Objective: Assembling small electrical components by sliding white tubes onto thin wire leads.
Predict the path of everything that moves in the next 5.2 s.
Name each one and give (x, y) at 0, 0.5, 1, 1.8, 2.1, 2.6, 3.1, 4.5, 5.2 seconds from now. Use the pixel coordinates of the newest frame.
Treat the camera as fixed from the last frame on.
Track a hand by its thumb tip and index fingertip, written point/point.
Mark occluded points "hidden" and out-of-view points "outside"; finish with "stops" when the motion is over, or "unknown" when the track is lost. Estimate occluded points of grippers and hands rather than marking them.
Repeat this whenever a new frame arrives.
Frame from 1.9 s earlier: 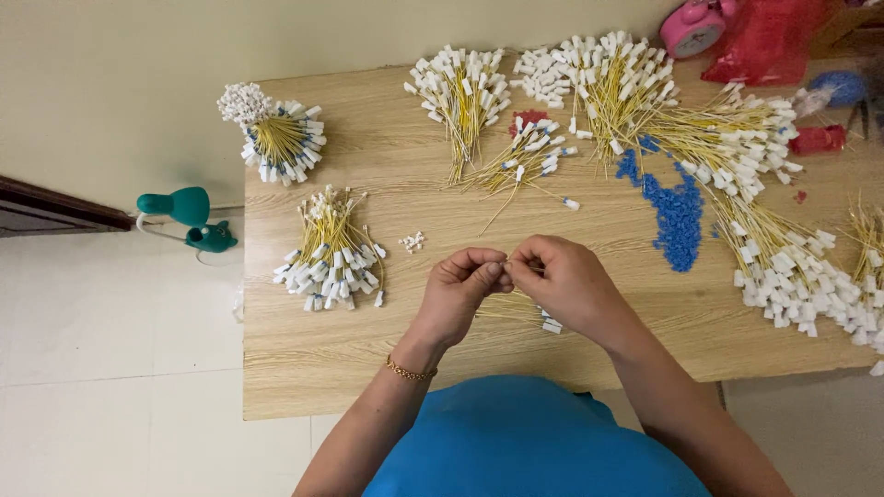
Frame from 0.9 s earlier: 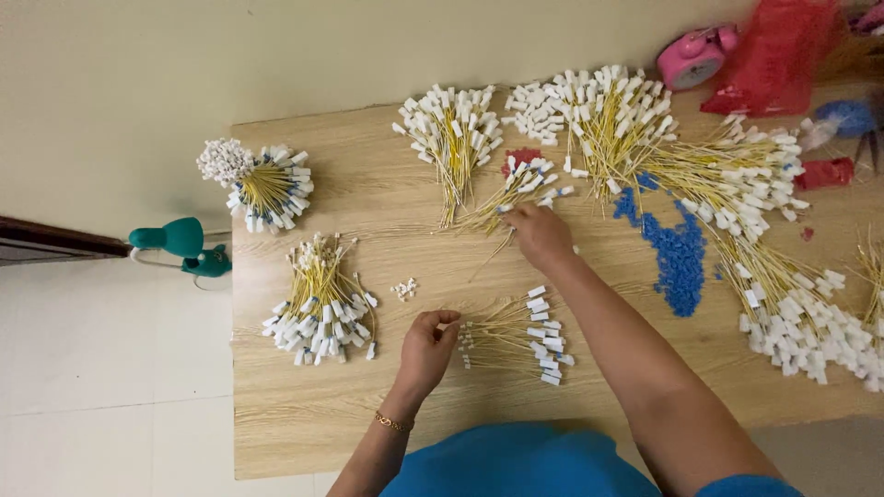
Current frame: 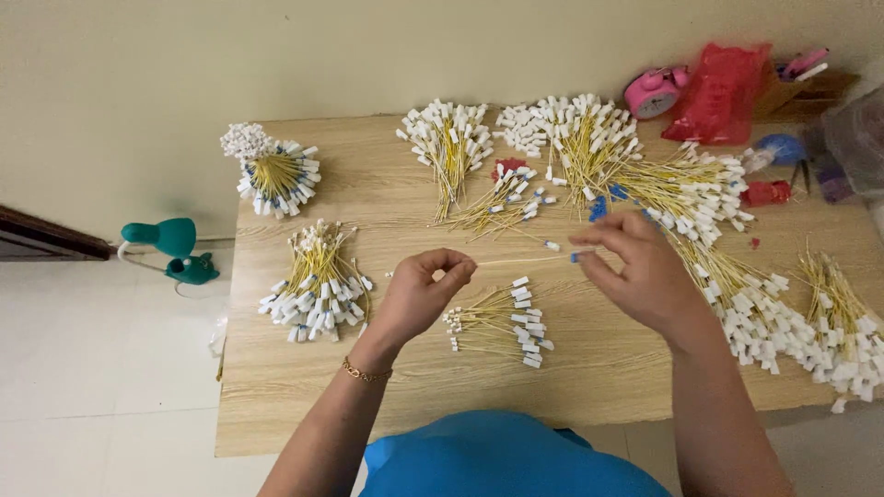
yellow wire lead with white and blue end: (532, 260) (517, 266) (520, 270) (515, 285) (516, 282) (516, 275) (526, 282) (511, 305) (505, 290)
small white plastic tube: hidden hidden hidden hidden hidden (393, 271) (489, 275) (489, 306) hidden
left hand: (471, 270)/(473, 270) (478, 269)/(488, 262) (484, 271)/(492, 264) (444, 278)/(444, 273) (388, 276)/(384, 268) (397, 266)/(394, 266) (477, 280)/(484, 270) (482, 303)/(488, 302) (477, 292)/(478, 279)
right hand: (582, 259)/(574, 244) (507, 271)/(507, 266) (510, 271)/(509, 275) (503, 286)/(509, 287) (505, 286)/(512, 294) (504, 280)/(505, 286) (512, 288)/(516, 290) (496, 305)/(498, 309) (555, 260)/(559, 251)

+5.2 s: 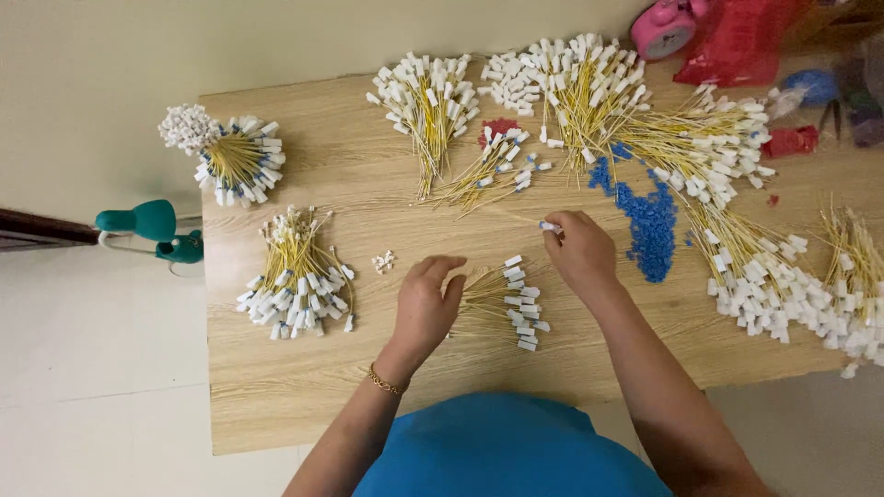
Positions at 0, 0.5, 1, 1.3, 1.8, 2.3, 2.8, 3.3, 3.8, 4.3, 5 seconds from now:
yellow wire lead with white and blue end: (529, 221) (519, 258) (503, 274) (509, 266) stops
left hand: (460, 279)/(461, 263) (485, 275)/(483, 272) (471, 283)/(469, 279) (459, 280)/(467, 268) (462, 277)/(467, 269) (464, 277)/(469, 267) (461, 268)/(466, 271) (459, 268)/(468, 261) (457, 269)/(467, 267) stops
right hand: (546, 233)/(550, 221) (549, 268)/(548, 251) (481, 284)/(486, 272) (494, 273)/(496, 270) (495, 274)/(497, 277) (498, 272)/(497, 275) (477, 283)/(477, 276) (488, 268)/(486, 267) (482, 275)/(485, 274) stops

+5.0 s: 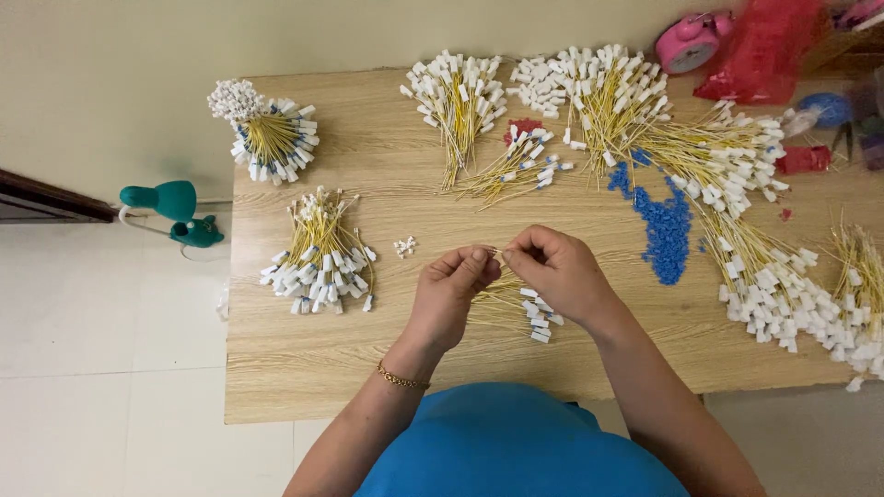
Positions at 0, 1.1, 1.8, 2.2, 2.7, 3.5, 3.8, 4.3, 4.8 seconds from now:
yellow wire lead with white and blue end: (529, 255) (525, 273) (533, 262) (537, 268) (537, 268) (540, 269) (541, 270) (535, 270) (507, 275)
small white plastic tube: hidden hidden (480, 258) (500, 264) (496, 264) (501, 264) (501, 264) (505, 268) hidden
left hand: (478, 254)/(491, 256) (412, 262)/(404, 262) (472, 260)/(474, 254) (485, 268)/(496, 263) (490, 263)/(496, 269) (487, 265)/(499, 255) (487, 266)/(497, 258) (494, 268)/(503, 263) (461, 295)/(465, 281)
right hand: (509, 255)/(512, 259) (508, 276)/(510, 279) (512, 265)/(513, 267) (518, 271)/(521, 271) (517, 270)/(521, 274) (522, 270)/(528, 272) (522, 271)/(527, 272) (512, 270)/(520, 272) (535, 242)/(535, 241)

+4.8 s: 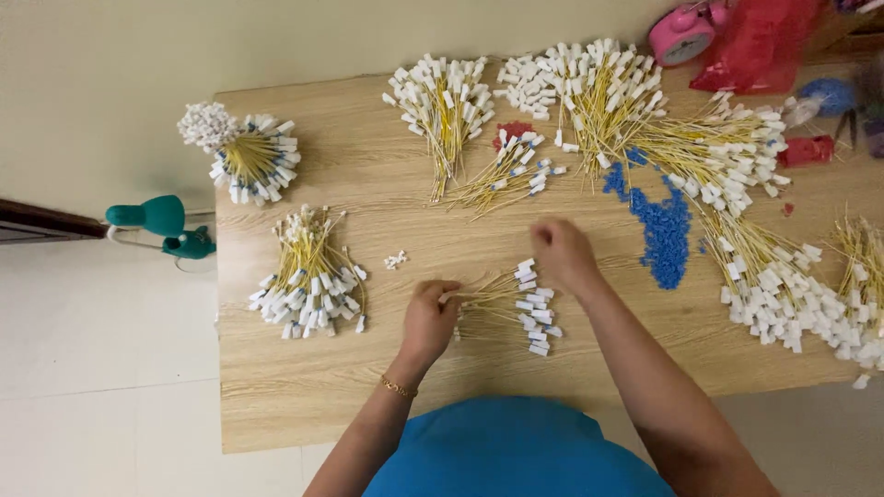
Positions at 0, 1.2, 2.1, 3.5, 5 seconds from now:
yellow wire lead with white and blue end: hidden (548, 273) (526, 314) (526, 285) (528, 282)
left hand: (453, 300)/(456, 286) (480, 290)/(488, 286) (500, 318)/(500, 317) (478, 290)/(485, 285) (481, 286)/(489, 284)
right hand: (528, 239)/(529, 237) (579, 286)/(576, 269) (554, 332)/(550, 306) (508, 291)/(509, 293) (506, 286)/(506, 290)

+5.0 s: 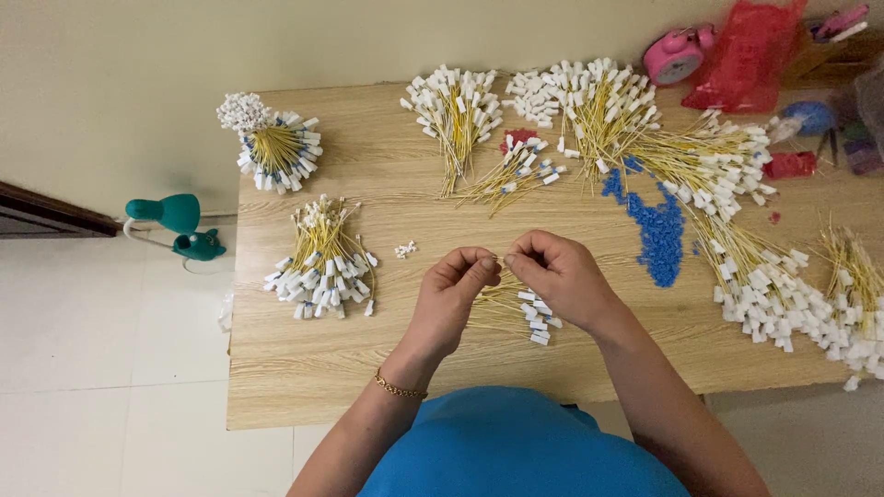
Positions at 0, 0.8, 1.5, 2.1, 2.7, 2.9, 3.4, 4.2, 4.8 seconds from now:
yellow wire lead with white and blue end: (530, 260) (529, 263) (512, 290) (527, 280) (532, 270) (536, 273) (537, 278) (532, 279) (519, 277)
small white plastic tube: hidden hidden hidden hidden (485, 258) (496, 271) (501, 275) (501, 277) (493, 277)
left hand: (488, 263)/(495, 262) (488, 269)/(493, 262) (457, 279)/(465, 285) (413, 259)/(411, 256) (478, 265)/(481, 253) (486, 277)/(490, 265) (489, 280)/(497, 268) (489, 280)/(496, 270) (486, 279)/(490, 274)
right hand: (512, 261)/(511, 266) (511, 263)/(510, 265) (498, 292)/(501, 293) (510, 284)/(514, 288) (513, 273)/(517, 275) (515, 275)/(519, 276) (519, 282)/(524, 282) (513, 280)/(518, 279) (499, 277)/(502, 284)

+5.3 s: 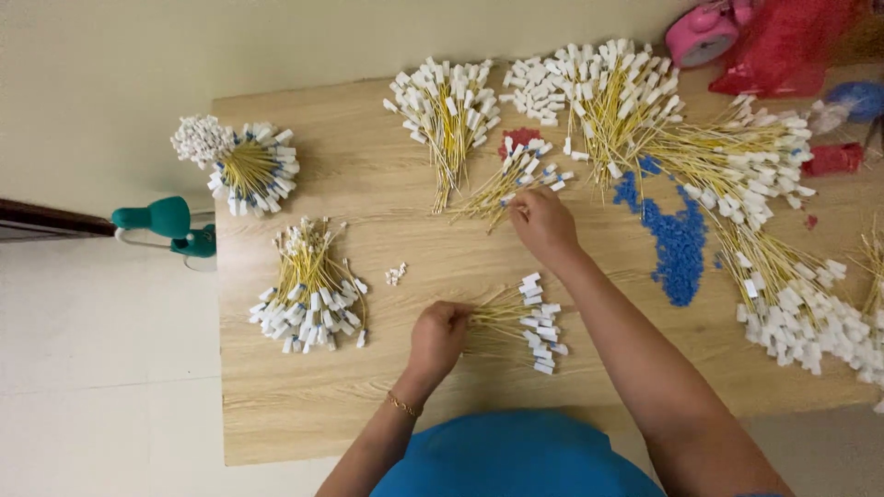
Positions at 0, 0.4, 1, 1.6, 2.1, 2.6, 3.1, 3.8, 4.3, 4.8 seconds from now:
yellow wire lead with white and blue end: (490, 207) (488, 217) (523, 267) (521, 292) (532, 293) (523, 293) (510, 303) (532, 285) (537, 296) (543, 303)
left hand: (465, 316)/(467, 311) (458, 308)/(458, 296) (477, 282)/(475, 280) (478, 293)/(483, 287) (476, 293)/(484, 282) (477, 288)/(482, 286) (471, 303)/(476, 305) (411, 259)/(407, 258) (475, 287)/(483, 276) (479, 294)/(489, 282)
right hand: (510, 211)/(515, 207) (504, 224)/(512, 215) (561, 273)/(567, 257) (503, 301)/(506, 294) (513, 299)/(511, 298) (505, 304)/(506, 294) (495, 306)/(500, 304) (514, 289)/(516, 290) (515, 300)/(516, 303) (522, 311)/(526, 310)

